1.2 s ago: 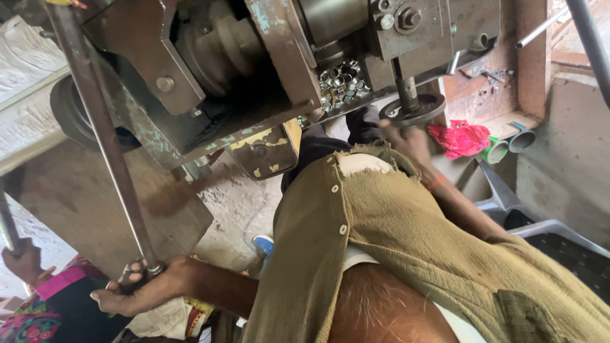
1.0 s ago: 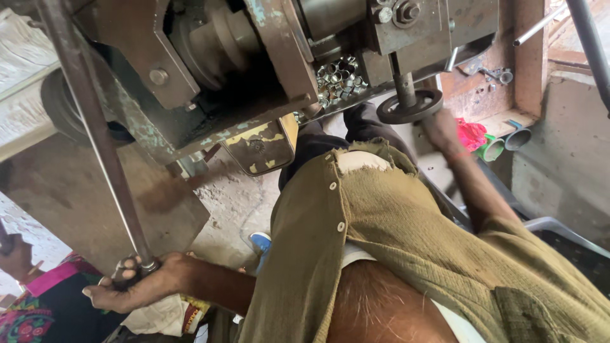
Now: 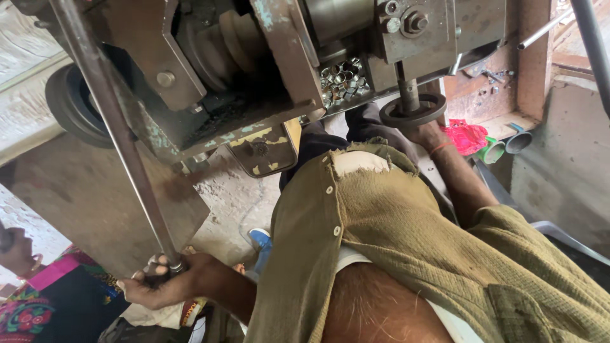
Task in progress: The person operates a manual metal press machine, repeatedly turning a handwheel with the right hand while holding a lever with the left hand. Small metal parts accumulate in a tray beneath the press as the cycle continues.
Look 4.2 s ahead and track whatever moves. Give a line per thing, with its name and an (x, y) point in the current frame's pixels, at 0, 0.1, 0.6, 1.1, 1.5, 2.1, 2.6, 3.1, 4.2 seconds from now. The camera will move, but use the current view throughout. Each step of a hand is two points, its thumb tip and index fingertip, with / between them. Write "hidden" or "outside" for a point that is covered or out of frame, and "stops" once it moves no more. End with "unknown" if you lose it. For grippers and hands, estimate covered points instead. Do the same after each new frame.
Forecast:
long steel lever: (122, 135) (122, 137) (111, 142) (109, 141) (105, 139) (109, 137) (108, 139) (112, 137) (132, 142)
left hand: (124, 290)/(142, 275) (125, 290)/(141, 276) (121, 289)/(130, 287) (109, 303)/(127, 285) (95, 302)/(116, 287) (97, 299)/(113, 283) (96, 299)/(115, 281) (101, 299)/(112, 281) (131, 294)/(145, 274)
right hand: (386, 118)/(389, 113) (388, 116)/(397, 109) (375, 124)/(382, 124) (375, 125)/(381, 119) (421, 127)/(413, 126) (461, 98)/(429, 111) (468, 89)/(439, 121) (456, 97)/(430, 121) (391, 120)/(395, 118)

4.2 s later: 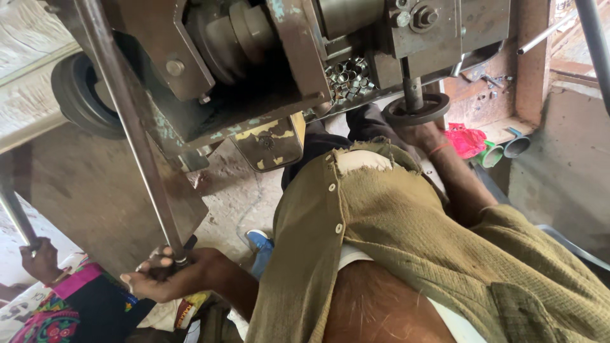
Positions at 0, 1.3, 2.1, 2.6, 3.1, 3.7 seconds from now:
long steel lever: (132, 130) (114, 131) (112, 132) (131, 131) (135, 134) (136, 135)
left hand: (127, 283)/(142, 263) (90, 290)/(113, 271) (94, 291)/(108, 269) (129, 280)/(139, 264) (129, 287)/(150, 268) (133, 286)/(154, 266)
right hand: (392, 117)/(397, 116) (469, 87)/(436, 110) (428, 114)/(420, 113) (416, 116)/(411, 110) (399, 114)/(398, 107) (388, 120)/(391, 107)

